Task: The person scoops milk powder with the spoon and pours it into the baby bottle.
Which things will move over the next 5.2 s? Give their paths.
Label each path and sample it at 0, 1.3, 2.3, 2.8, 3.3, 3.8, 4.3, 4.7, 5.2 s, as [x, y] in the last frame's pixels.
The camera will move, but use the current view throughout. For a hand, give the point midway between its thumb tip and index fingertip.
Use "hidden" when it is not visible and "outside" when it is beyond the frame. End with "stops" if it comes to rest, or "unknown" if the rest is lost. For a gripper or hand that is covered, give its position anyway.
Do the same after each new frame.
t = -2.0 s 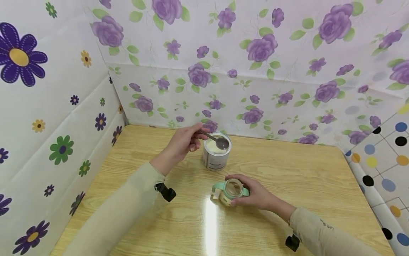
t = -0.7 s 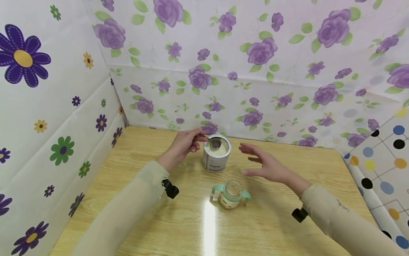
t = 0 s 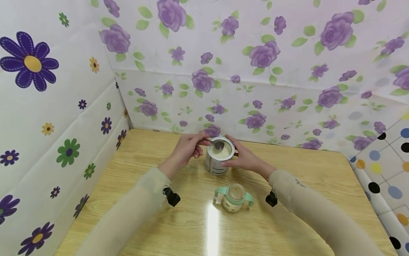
metal spoon: [214, 142] [221, 150] [213, 151] [212, 150] [214, 147] [212, 145] stops
left hand: [205, 135] [216, 143] [211, 145] [207, 140] [203, 135] [201, 136] [199, 134] [198, 134] [199, 137]

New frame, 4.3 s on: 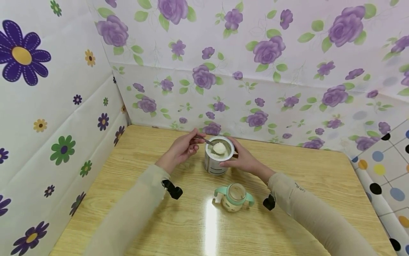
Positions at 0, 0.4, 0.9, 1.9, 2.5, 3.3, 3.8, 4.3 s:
right hand: [219, 148] [219, 149] [219, 149] [219, 149] [219, 149] [225, 148] [239, 170] [231, 191]

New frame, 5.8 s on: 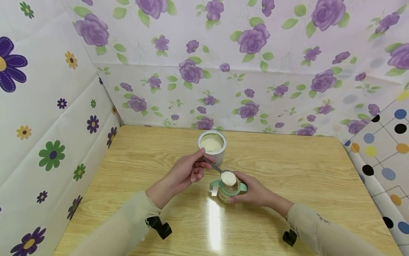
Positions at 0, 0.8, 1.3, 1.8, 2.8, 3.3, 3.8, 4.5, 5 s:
metal spoon: [219, 170] [223, 174] [224, 178] [222, 177] [209, 146] [200, 137] stops
left hand: [207, 154] [219, 163] [218, 167] [214, 169] [200, 137] [194, 129] [200, 131] [200, 134] [198, 129]
right hand: [224, 184] [223, 185] [223, 185] [222, 185] [222, 184] [233, 178] [235, 150] [216, 143] [216, 143]

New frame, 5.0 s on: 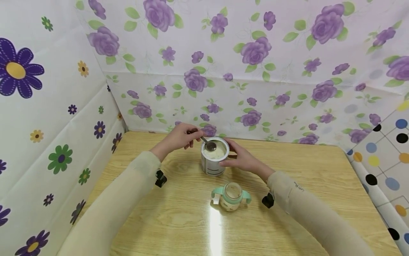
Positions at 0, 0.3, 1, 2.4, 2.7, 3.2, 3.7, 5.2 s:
metal spoon: [206, 142] [207, 142] [207, 144] [207, 151] [207, 147] stops

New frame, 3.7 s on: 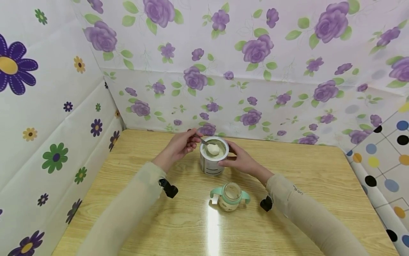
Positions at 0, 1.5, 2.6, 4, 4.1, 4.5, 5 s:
metal spoon: [206, 143] [205, 145] [205, 143] [208, 147] [209, 149] [215, 166] [221, 180]
left hand: [197, 132] [196, 134] [194, 133] [194, 135] [194, 138] [200, 153] [209, 166]
right hand: [217, 150] [217, 149] [218, 149] [223, 190] stops

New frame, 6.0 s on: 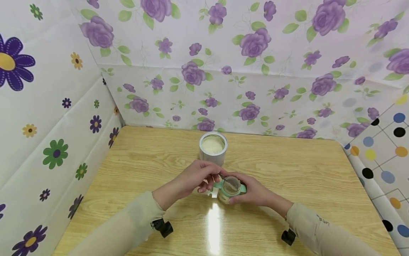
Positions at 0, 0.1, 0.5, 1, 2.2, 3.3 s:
metal spoon: [225, 181] [225, 180] [224, 180] [224, 180] [222, 175] [205, 140]
left hand: [220, 171] [218, 172] [213, 172] [212, 172] [214, 162] [193, 132]

